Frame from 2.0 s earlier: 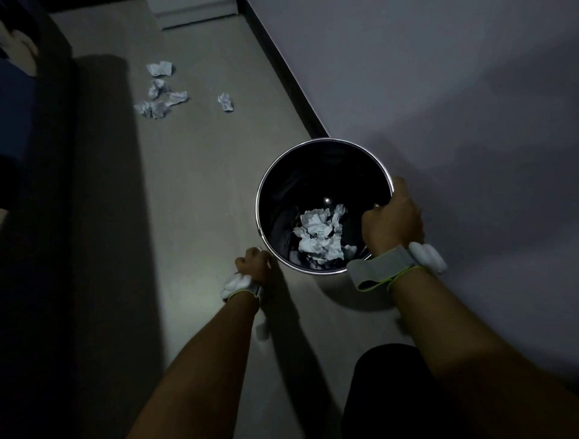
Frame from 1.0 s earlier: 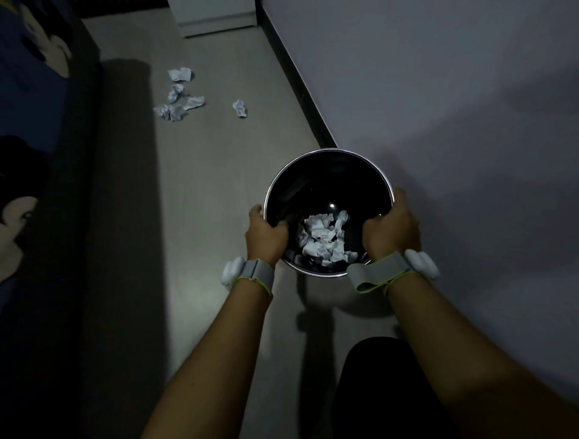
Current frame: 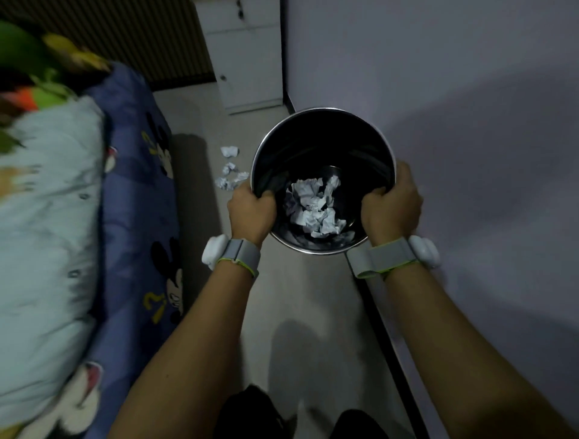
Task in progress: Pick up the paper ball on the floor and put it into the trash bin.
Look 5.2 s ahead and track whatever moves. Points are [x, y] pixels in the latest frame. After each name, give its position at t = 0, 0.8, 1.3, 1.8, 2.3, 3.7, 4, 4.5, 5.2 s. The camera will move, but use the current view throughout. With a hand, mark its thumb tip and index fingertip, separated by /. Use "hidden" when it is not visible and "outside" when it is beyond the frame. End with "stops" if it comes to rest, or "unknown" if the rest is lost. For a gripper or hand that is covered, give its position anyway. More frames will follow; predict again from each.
black trash bin with metal rim: [323, 181] [252, 9] outside outside [256, 65] [264, 123] stops
oblong crumpled paper ball: [242, 177] [242, 177] [242, 177] [242, 177] [242, 177] [242, 177] [242, 177] [247, 174] [265, 126]
left hand: [266, 194]/[269, 195] [179, 26]/[186, 37] outside outside [234, 78]/[232, 77] [274, 163]/[272, 165] [279, 184]/[278, 185] [257, 175]/[254, 179] [268, 127]/[268, 124]
right hand: [386, 194]/[388, 164] [328, 13]/outside outside outside [281, 58]/[280, 50] [281, 118]/[278, 109] [283, 119]/[280, 112] [281, 120]/[279, 112] [276, 123]/[278, 112]

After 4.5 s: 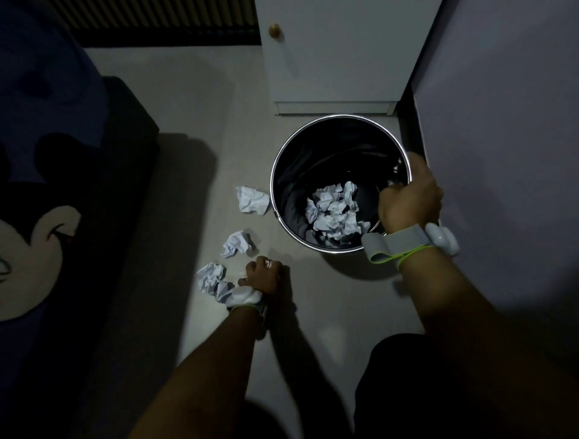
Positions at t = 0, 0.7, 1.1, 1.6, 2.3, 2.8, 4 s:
black trash bin with metal rim: [341, 183] [333, 178] [320, 185] [323, 181] stops
oblong crumpled paper ball: [268, 263] [340, 192] hidden hidden hidden hidden hidden
large crumpled paper wad: [214, 281] [214, 281] [209, 280] [205, 279] [236, 150] hidden hidden
left hand: [288, 276]/[281, 281] [350, 199]/[352, 184] [233, 199]/[241, 196] [229, 290]/[225, 277] [245, 153]/[247, 137] [247, 160]/[259, 153] [256, 208]/[252, 200]
right hand: [397, 185]/[399, 156] [378, 191]/[394, 153] [369, 188]/[377, 155] [369, 181]/[376, 151] [369, 183]/[376, 151] [368, 178]/[375, 149] [368, 180]/[381, 147]

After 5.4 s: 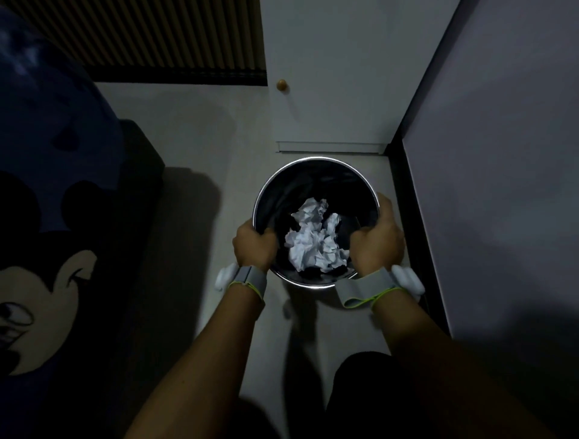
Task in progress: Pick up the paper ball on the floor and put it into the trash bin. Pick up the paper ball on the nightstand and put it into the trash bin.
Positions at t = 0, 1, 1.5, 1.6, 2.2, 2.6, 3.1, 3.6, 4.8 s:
black trash bin with metal rim: [317, 222] hidden hidden hidden hidden outside outside outside outside

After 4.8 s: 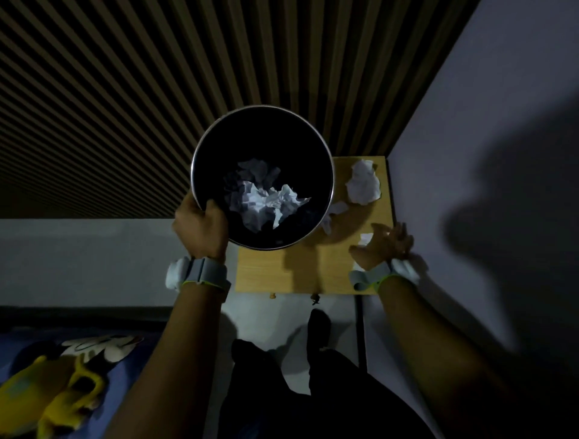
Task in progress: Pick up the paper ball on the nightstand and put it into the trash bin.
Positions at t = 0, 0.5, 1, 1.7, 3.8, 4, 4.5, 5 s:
black trash bin with metal rim: [262, 177] [251, 177] [242, 166] [241, 164] hidden [218, 151] [216, 151] [204, 155]
thin twisted paper scrap: [334, 215] [332, 213] [325, 220] [305, 106] hidden hidden hidden hidden
large crumpled white paper: [364, 246] [337, 251] [321, 211] [290, 126] [236, 149] stops
wide crumpled white paper: [363, 182] [363, 182] [363, 182] [363, 182] hidden hidden [215, 166] hidden
small crumpled paper scrap: hidden hidden hidden hidden hidden [302, 154] [204, 163] hidden
left hand: [207, 206]/[211, 212] [198, 208]/[206, 211] [190, 199]/[198, 201] [195, 197]/[202, 208] unknown
right hand: [353, 250]/[372, 228] [340, 222]/[340, 222] [320, 228]/[329, 213] [294, 98]/[302, 100] unknown

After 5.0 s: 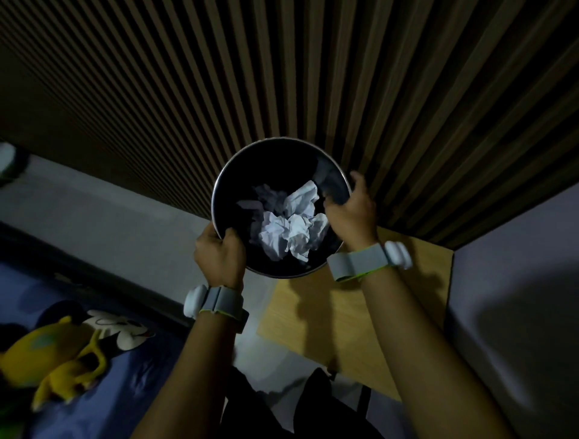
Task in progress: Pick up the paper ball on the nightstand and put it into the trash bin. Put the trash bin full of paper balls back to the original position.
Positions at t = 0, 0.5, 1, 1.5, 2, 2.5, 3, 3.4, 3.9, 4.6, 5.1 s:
black trash bin with metal rim: [282, 207] [186, 259] outside hidden hidden hidden hidden hidden hidden hidden hidden
left hand: [229, 232]/[234, 236] [113, 307]/[123, 315] outside unknown
right hand: [331, 196]/[346, 176] [255, 244]/[251, 244] outside unknown

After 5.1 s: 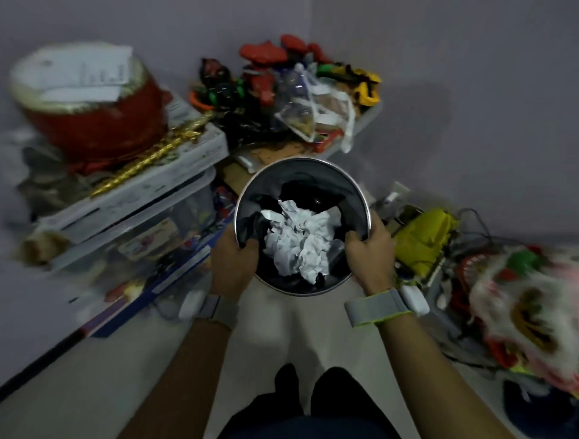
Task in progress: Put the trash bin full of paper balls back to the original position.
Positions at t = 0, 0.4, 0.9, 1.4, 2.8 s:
black trash bin with metal rim: [302, 225] [250, 253] [254, 305] [252, 313] [249, 311]
left hand: [252, 239]/[252, 225] [213, 288]/[200, 272] [235, 337]/[224, 332] [237, 335]/[231, 333] [222, 344]/[216, 342]
right hand: [352, 234]/[352, 209] [290, 235]/[283, 226] [279, 282]/[273, 275] [272, 298]/[268, 291] [276, 296]/[280, 285]

